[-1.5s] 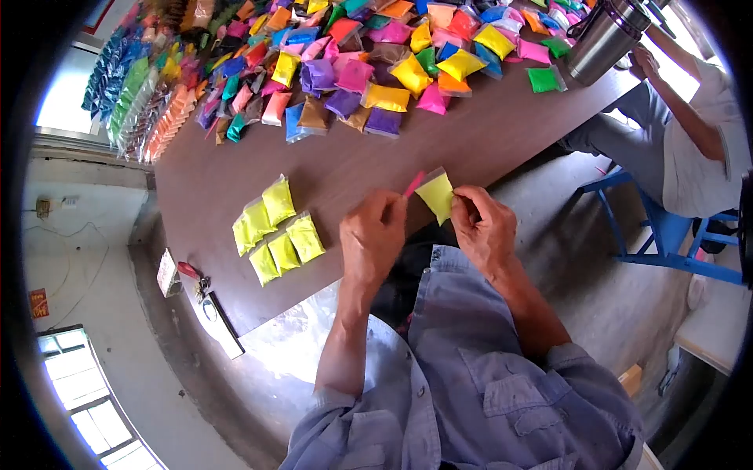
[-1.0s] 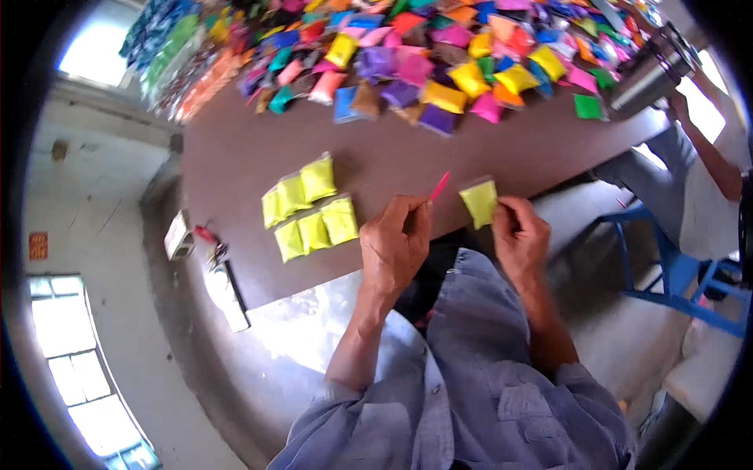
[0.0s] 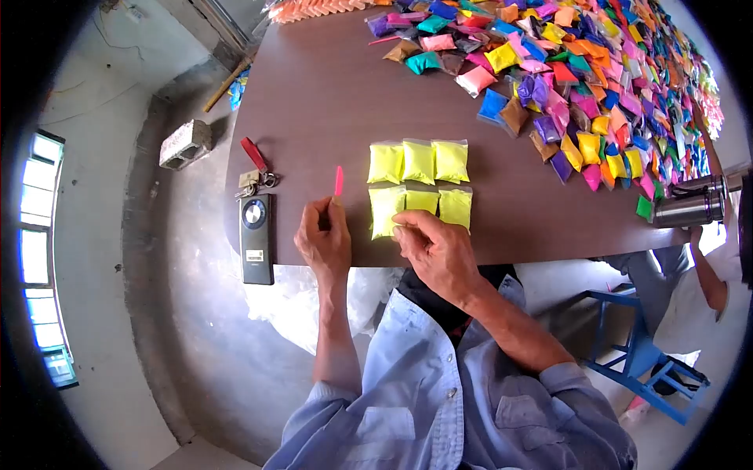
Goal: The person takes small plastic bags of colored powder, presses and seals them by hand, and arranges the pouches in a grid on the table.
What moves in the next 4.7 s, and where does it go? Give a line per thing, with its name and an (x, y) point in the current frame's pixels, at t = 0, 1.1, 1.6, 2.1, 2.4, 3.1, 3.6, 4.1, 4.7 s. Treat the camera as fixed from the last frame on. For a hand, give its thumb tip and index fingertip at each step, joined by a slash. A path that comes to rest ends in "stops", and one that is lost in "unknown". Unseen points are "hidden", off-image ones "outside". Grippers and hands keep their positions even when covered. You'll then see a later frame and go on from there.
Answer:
neon yellow powder pouch: hidden hidden (473, 11) (473, 11) (473, 11) (473, 11) (452, 8) outside (569, 65)
coral red powder pouch: hidden hidden (475, 7) (475, 7) (475, 7) (483, 30) (485, 37) stops
right hand: (396, 235)/(399, 223) (443, 232)/(447, 228) (524, 158)/(525, 154) (516, 47)/(518, 41) (485, 9)/(487, 4) (497, 36)/(501, 39) (453, 14)/outside outside (579, 68)/(570, 55)

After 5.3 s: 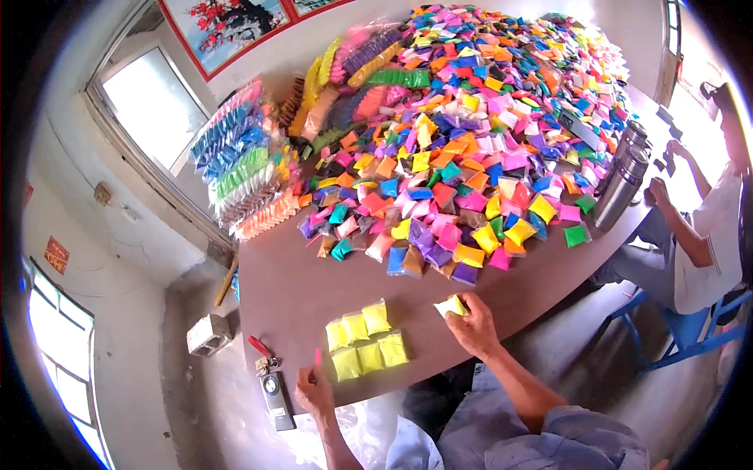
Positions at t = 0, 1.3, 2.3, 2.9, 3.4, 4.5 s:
neon yellow powder pouch: (451, 308) (453, 320) (459, 318) (460, 317) (458, 321) (457, 326)
left hand: (315, 368)/(316, 371) (446, 322)/(443, 328) (463, 323)/(455, 333) (470, 328)/(459, 334) (458, 324)/(452, 330) (451, 319)/(448, 334)
right hand: (450, 314)/(454, 300) (462, 321)/(460, 311) (462, 307)/(463, 308) (468, 306)/(466, 307) (466, 308)/(466, 310) (462, 315)/(463, 312)

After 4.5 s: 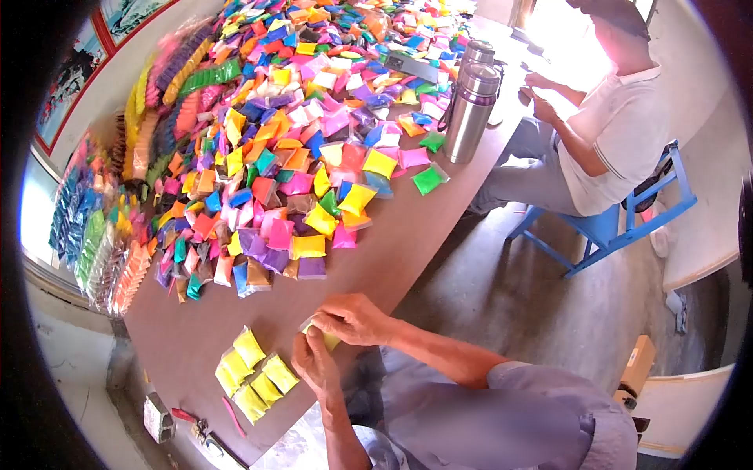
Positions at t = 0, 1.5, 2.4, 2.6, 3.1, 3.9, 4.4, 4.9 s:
neon yellow powder pouch: (320, 333) (317, 317) (321, 329) (320, 334) (322, 334) (322, 320) stops
left hand: (310, 328)/(318, 341) (330, 329)/(325, 330) (315, 328)/(317, 338) (312, 331)/(314, 345) (308, 332)/(310, 332) (330, 327)/(326, 339) (335, 328)/(330, 337) (322, 327)/(323, 331)
right hand: (318, 320)/(319, 316) (321, 308)/(319, 300) (318, 319)/(317, 312) (315, 323)/(314, 316) (317, 321)/(315, 317) (321, 308)/(323, 306) (320, 305)/(325, 306) (320, 311)/(320, 306)

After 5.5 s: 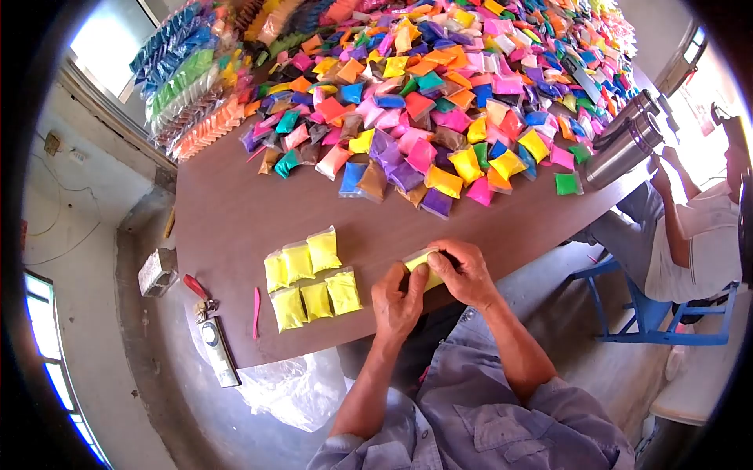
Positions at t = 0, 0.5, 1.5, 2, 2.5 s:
left hand: (422, 267)/(409, 284) (416, 266)/(414, 269) (430, 270)/(420, 276) stops

